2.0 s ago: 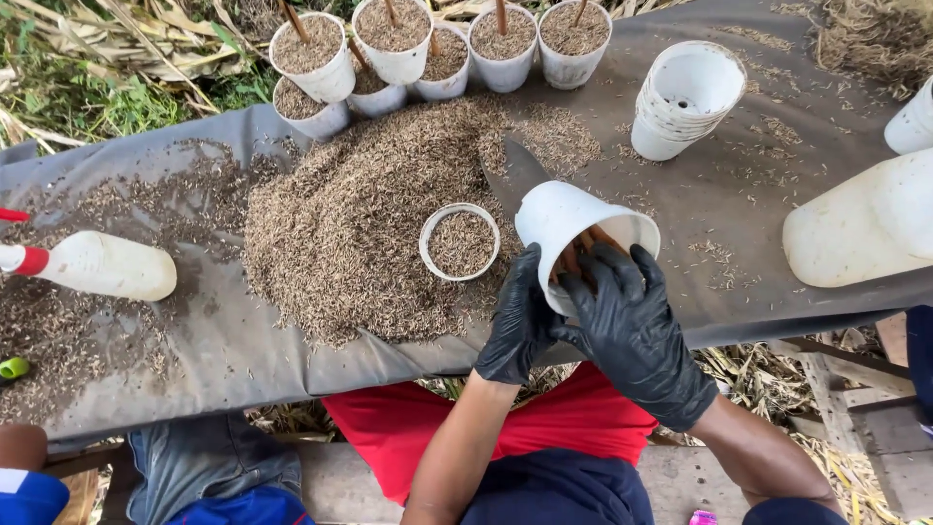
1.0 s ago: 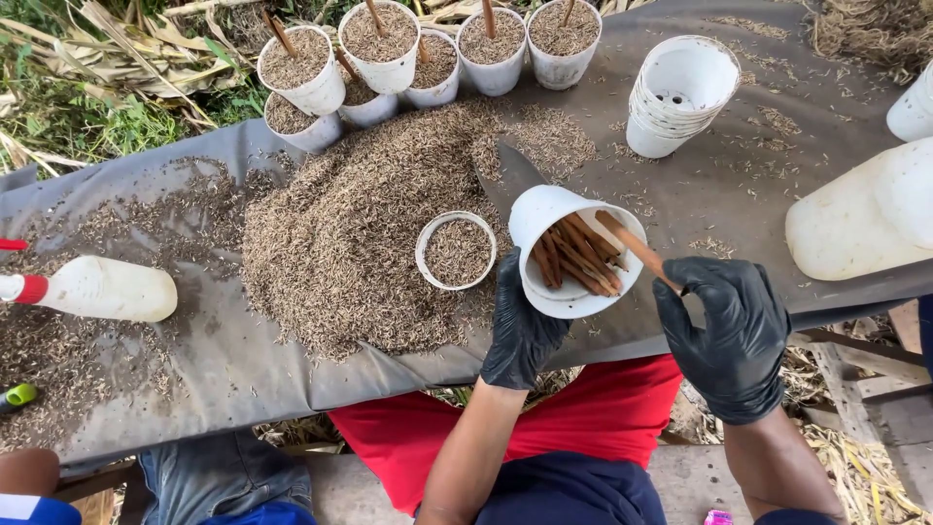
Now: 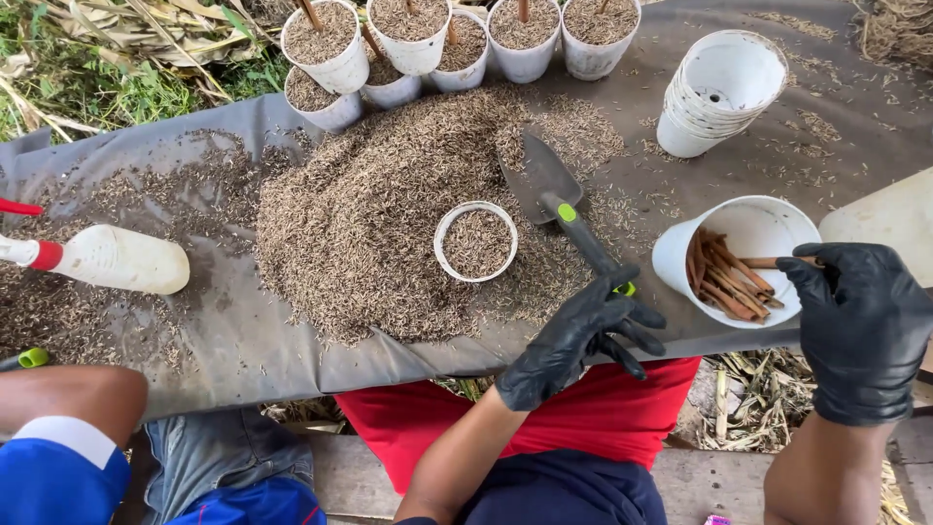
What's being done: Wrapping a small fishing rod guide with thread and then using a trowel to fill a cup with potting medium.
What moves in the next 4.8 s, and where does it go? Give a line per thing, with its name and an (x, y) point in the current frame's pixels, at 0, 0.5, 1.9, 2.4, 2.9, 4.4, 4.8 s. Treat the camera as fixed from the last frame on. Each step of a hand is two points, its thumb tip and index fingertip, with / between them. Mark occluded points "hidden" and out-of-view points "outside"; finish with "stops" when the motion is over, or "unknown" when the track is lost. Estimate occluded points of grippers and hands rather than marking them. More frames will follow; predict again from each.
brown stick cutting: (776, 262) (807, 247) (463, 235) stops
left hand: (629, 301)/(640, 265) (456, 291)/(437, 253) (487, 269)/(418, 202) (485, 267)/(413, 200) (487, 269)/(411, 204) (495, 266)/(417, 199) (493, 268)/(419, 202)
right hand: (790, 254)/(814, 252) (836, 243)/(849, 250) (476, 236)/(470, 224) (473, 231)/(472, 225) (462, 239)/(465, 230) stops

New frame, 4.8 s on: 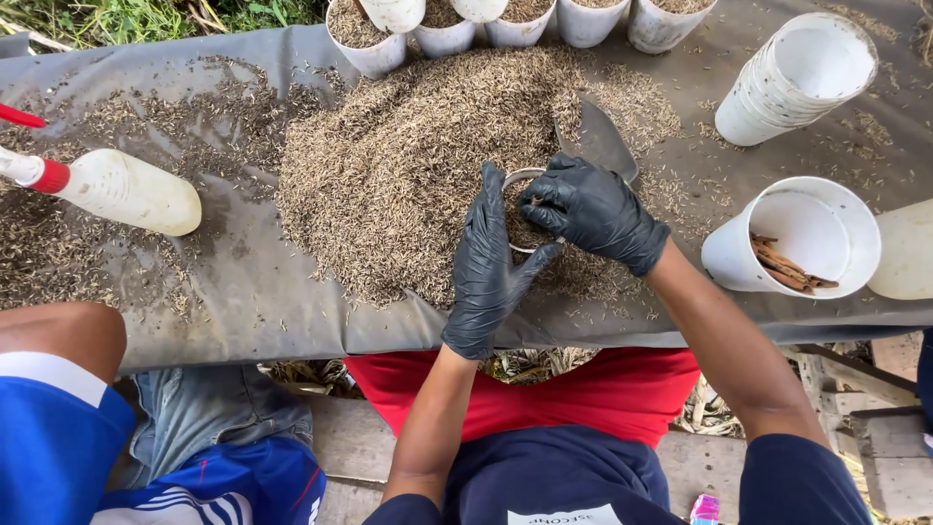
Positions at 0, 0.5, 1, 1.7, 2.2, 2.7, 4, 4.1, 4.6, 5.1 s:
brown stick cutting: (534, 201) (536, 201) (534, 208) (532, 217) (532, 217) (532, 217) (492, 215) (471, 213) (465, 222) (509, 217)
garden trowel with black and green handle: (606, 150) (606, 150) (606, 150) (616, 187) (607, 211) (614, 188) (643, 255) (608, 247) (623, 207) (637, 218)
small white cup of potting medium: (525, 211) (525, 211) (525, 211) (525, 211) (525, 211) (525, 211) (494, 218) (476, 217) (472, 225) (514, 223)
left hand: (561, 244)/(494, 165) (561, 245)/(496, 165) (561, 246)/(504, 173) (559, 255)/(513, 183) (554, 253)/(509, 187) (555, 252)/(502, 186) (532, 247)/(449, 187) (512, 243)/(424, 184) (507, 252)/(419, 200) (548, 256)/(472, 188)
right hand: (521, 210)/(526, 199) (517, 209)/(527, 201) (529, 219)/(529, 170) (615, 208)/(649, 192) (625, 201)/(652, 216) (618, 207)/(649, 197) (669, 260)/(655, 261) (630, 273)/(646, 250) (659, 213)/(662, 200) (682, 220)/(716, 217)

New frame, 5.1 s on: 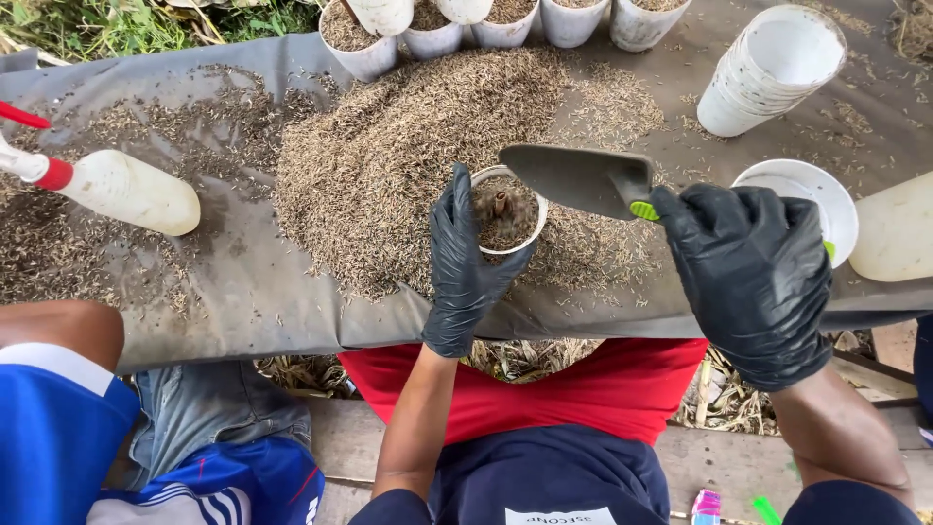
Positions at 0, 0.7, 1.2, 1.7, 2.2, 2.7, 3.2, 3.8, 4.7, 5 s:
brown stick cutting: (499, 203) (504, 213) (529, 221) (532, 213) stops
garden trowel with black and green handle: (620, 197) (612, 201) (602, 182) (626, 181) (626, 179) (613, 183) (616, 173) stops
small white cup of potting medium: (504, 210) (511, 215) (534, 221) stops
left hand: (537, 241)/(461, 173) (537, 246)/(481, 169) (551, 256)/(508, 178) (554, 252)/(505, 174) (553, 254)/(504, 175) (563, 258)/(518, 180) (540, 265)/(523, 205) (546, 260)/(526, 204) (529, 261)/(537, 242) (534, 248)/(525, 224)
right hand: (663, 197)/(695, 192) (632, 216)/(656, 209) (615, 197)/(647, 201) (625, 190)/(653, 190) (645, 199)/(666, 197) (633, 198)/(652, 188) (572, 251)/(577, 195) (541, 265)/(533, 221) (548, 245)/(544, 238) (543, 255)/(541, 239)

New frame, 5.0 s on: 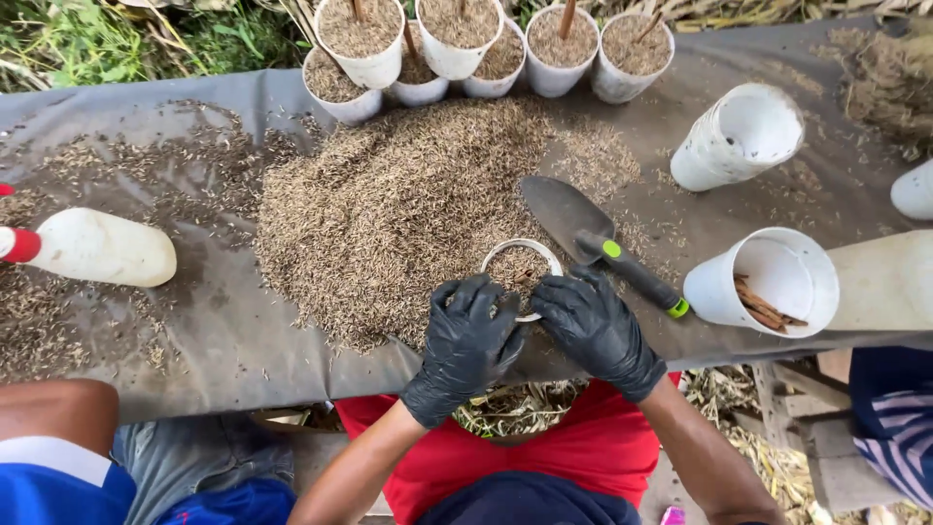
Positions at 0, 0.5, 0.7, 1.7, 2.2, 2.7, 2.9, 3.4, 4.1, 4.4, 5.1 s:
left hand: (526, 322)/(518, 299) (505, 321)/(512, 281) (500, 318)/(514, 283) (537, 335)/(527, 266) (545, 329)/(523, 281) (523, 301)/(537, 271) (533, 301)/(534, 267) (541, 332)/(519, 272) (517, 324)/(518, 311) (509, 314)/(510, 310) (519, 328)/(514, 322)
right hand: (533, 322)/(531, 306) (529, 322)/(525, 267) (534, 320)/(527, 274) (542, 325)/(526, 267) (543, 318)/(519, 275) (542, 318)/(522, 273) (537, 319)/(520, 276) (537, 326)/(533, 269) (538, 328)/(534, 304) (536, 333)/(529, 305) (535, 319)/(540, 301)

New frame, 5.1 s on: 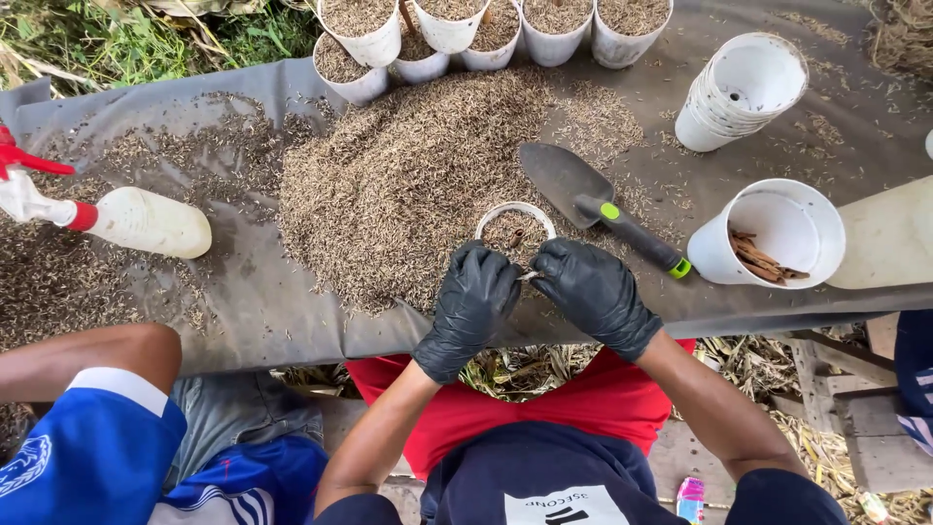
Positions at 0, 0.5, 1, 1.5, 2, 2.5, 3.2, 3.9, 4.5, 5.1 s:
left hand: (514, 286)/(510, 280) (522, 279)/(521, 267) (514, 270)/(523, 266) (519, 280)/(519, 261) (509, 276)/(518, 262) (515, 280)/(519, 263) (518, 285)/(505, 237) (507, 275)/(502, 230) (525, 290)/(516, 223) (522, 288)/(516, 228)
right hand: (532, 278)/(537, 261) (526, 271)/(540, 267) (518, 271)/(527, 263) (527, 265)/(530, 253) (536, 275)/(533, 241) (523, 284)/(517, 256) (530, 280)/(531, 247) (529, 277)/(527, 244) (541, 278)/(524, 228) (540, 283)/(525, 234)

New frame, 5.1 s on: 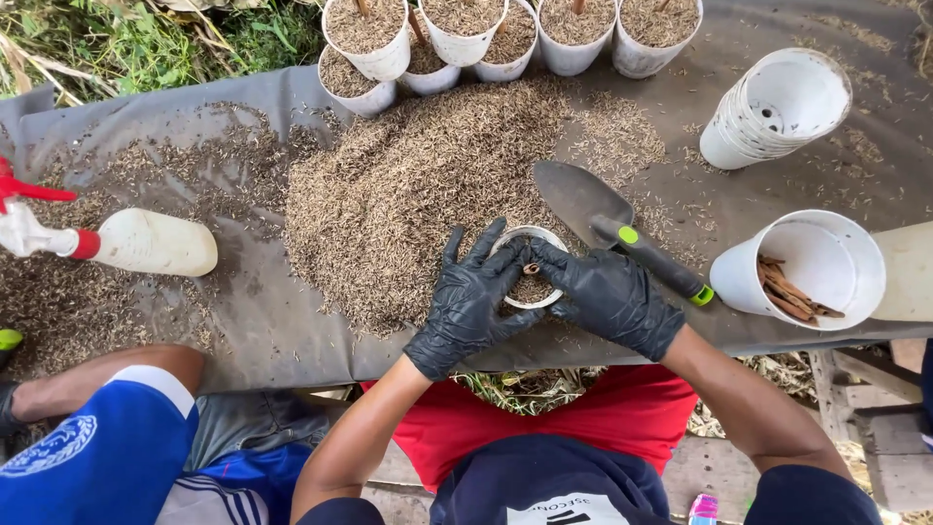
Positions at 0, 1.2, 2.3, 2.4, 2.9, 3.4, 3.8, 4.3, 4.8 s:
left hand: (537, 316)/(532, 254) (524, 322)/(523, 285) (525, 315)/(524, 258) (519, 308)/(523, 255) (510, 280)/(528, 245) (541, 315)/(527, 244) (529, 307)/(526, 250) (521, 314)/(520, 261) (529, 325)/(520, 274)
right hand: (555, 305)/(540, 255) (542, 319)/(530, 285) (558, 307)/(552, 265) (550, 304)/(543, 260) (542, 307)/(521, 251) (584, 268)/(521, 248) (551, 307)/(530, 254) (554, 311)/(538, 269) (543, 315)/(544, 275)

